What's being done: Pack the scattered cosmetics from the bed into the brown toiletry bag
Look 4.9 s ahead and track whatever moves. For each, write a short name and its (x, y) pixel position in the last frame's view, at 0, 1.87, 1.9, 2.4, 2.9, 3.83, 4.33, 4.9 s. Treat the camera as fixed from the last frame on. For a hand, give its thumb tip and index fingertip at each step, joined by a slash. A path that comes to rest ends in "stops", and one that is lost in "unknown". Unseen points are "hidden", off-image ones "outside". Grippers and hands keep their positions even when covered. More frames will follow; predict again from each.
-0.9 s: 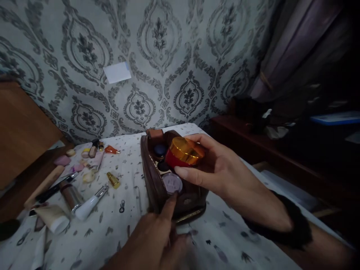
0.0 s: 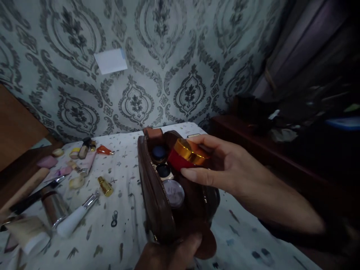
red jar with gold lid: (186, 156) hidden hidden hidden (163, 162) stops

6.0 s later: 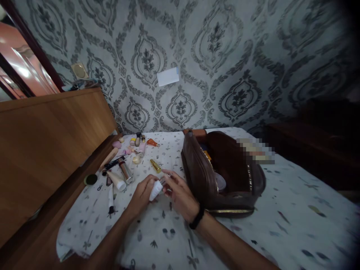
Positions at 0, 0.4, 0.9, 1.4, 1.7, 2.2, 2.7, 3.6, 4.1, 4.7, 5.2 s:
white tube with silver cap: (157, 188) (161, 185) (159, 191) (174, 180) (257, 136) (237, 169) (223, 183) (218, 183) (216, 180) hidden hidden
left hand: (156, 180)/(160, 186) (157, 189)/(161, 181) (150, 187)/(164, 185) unknown
right hand: (164, 175)/(162, 174) (169, 176)/(168, 178) (167, 180)/(165, 183) (181, 179)/(179, 176) (259, 138)/(259, 128) (234, 171)/(231, 177) (227, 192)/(223, 189) (222, 185)/(214, 186) (219, 189)/(207, 181) (216, 194)/(209, 189) unknown

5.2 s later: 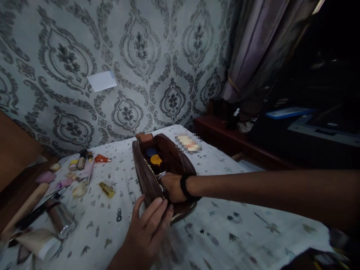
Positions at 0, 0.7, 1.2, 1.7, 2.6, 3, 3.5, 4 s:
left hand: (160, 222)/(172, 210) (162, 218)/(172, 209) (162, 218)/(172, 210) (162, 218)/(172, 210) (162, 218)/(172, 210) (165, 215)/(173, 211) (167, 219)/(175, 214) (164, 222)/(174, 213)

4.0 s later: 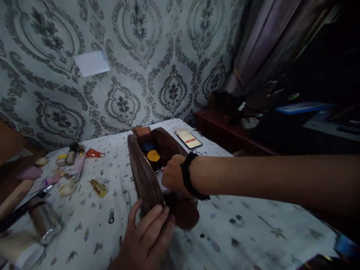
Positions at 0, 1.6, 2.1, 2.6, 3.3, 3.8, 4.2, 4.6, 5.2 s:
brown toiletry bag: (161, 177) (162, 175) (162, 176) (161, 175) (164, 175) (169, 173) (165, 174) stops

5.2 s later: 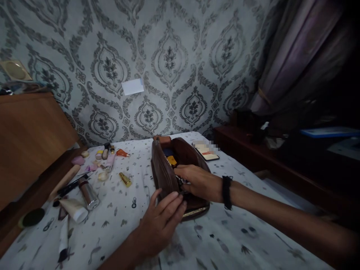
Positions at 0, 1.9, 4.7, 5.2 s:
small pink jar: (78, 160) (78, 160) (78, 160) (82, 154)
left hand: (173, 213)/(186, 205) (133, 184)/(135, 174) (81, 157)/(76, 157) (87, 156)/(83, 151)
right hand: (185, 184)/(175, 183) (128, 243)/(130, 254) (136, 154)/(132, 158) (145, 133)/(144, 137)

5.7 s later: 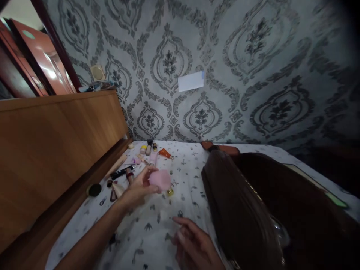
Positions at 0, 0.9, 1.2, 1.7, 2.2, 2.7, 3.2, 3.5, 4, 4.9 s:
small pink jar: (160, 180) (180, 229) (178, 230) (181, 244) outside (282, 190) (269, 206) (267, 209) (264, 208) (267, 210)
left hand: (159, 189)/(156, 172) (190, 247)/(182, 211) (181, 240)/(179, 212) unknown
right hand: (178, 231)/(171, 220) (191, 224)/(181, 235) (188, 236)/(180, 222) outside/(180, 224) outside/(281, 226) (279, 201)/(276, 186) (286, 224)/(273, 214) (287, 231)/(275, 220) (285, 230)/(269, 216) (304, 234)/(274, 213)

